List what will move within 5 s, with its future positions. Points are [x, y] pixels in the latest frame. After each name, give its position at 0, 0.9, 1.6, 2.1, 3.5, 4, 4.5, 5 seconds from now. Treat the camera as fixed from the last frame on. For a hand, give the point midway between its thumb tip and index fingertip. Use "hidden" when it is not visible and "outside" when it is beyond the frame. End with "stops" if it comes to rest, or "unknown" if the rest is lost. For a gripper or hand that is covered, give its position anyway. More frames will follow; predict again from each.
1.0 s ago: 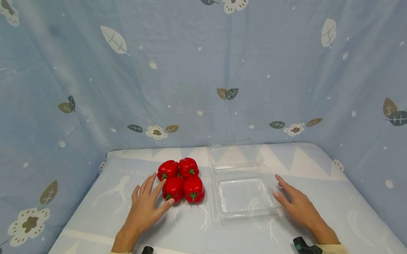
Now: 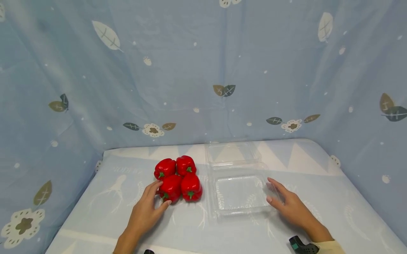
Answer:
red bell pepper: [170, 188] [170, 189] [171, 189] [171, 192] [172, 179] [180, 174] [185, 173] [192, 174]
left hand: [164, 192] [165, 194] [169, 194] [168, 195] [171, 178] [178, 173] [183, 165] [189, 165]

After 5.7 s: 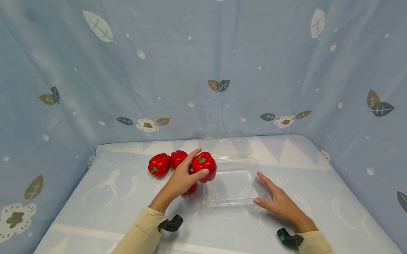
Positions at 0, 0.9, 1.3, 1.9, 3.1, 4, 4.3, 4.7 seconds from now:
red bell pepper: [204, 167] [217, 171] [222, 173] [225, 176] [233, 171] [238, 173] stops
left hand: [203, 161] [218, 168] [223, 169] [227, 173] [235, 168] [242, 171] stops

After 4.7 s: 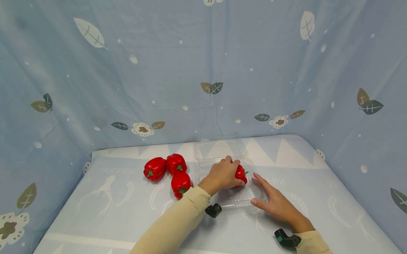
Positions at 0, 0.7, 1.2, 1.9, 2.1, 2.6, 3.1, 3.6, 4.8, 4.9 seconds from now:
left hand: [239, 173] [236, 175] [234, 173] [231, 172] [232, 172] [235, 171] [231, 172] [222, 172] [178, 174] [176, 175]

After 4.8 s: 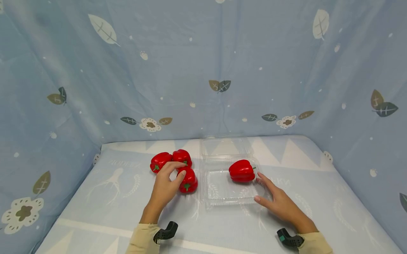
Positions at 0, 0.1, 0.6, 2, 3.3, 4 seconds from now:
left hand: [183, 170] [181, 171] [181, 173] [182, 178] [180, 175] [180, 171]

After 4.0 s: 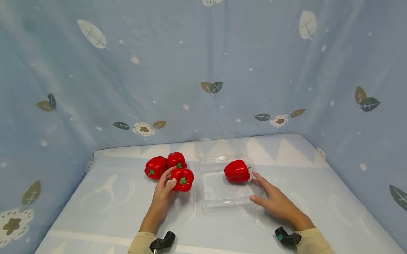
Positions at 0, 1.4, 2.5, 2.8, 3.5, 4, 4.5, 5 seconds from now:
red bell pepper: [182, 179] [183, 166] [197, 162] [199, 164] [203, 165] [206, 166] stops
left hand: [175, 174] [180, 165] [195, 160] [198, 162] [201, 161] [206, 163] [210, 161] [211, 163]

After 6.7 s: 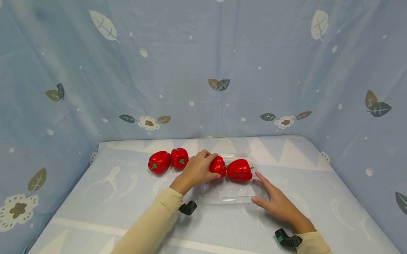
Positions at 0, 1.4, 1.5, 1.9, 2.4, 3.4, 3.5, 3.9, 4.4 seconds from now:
left hand: [217, 166] [215, 169] [214, 168] [194, 162] [171, 160] [153, 162] stops

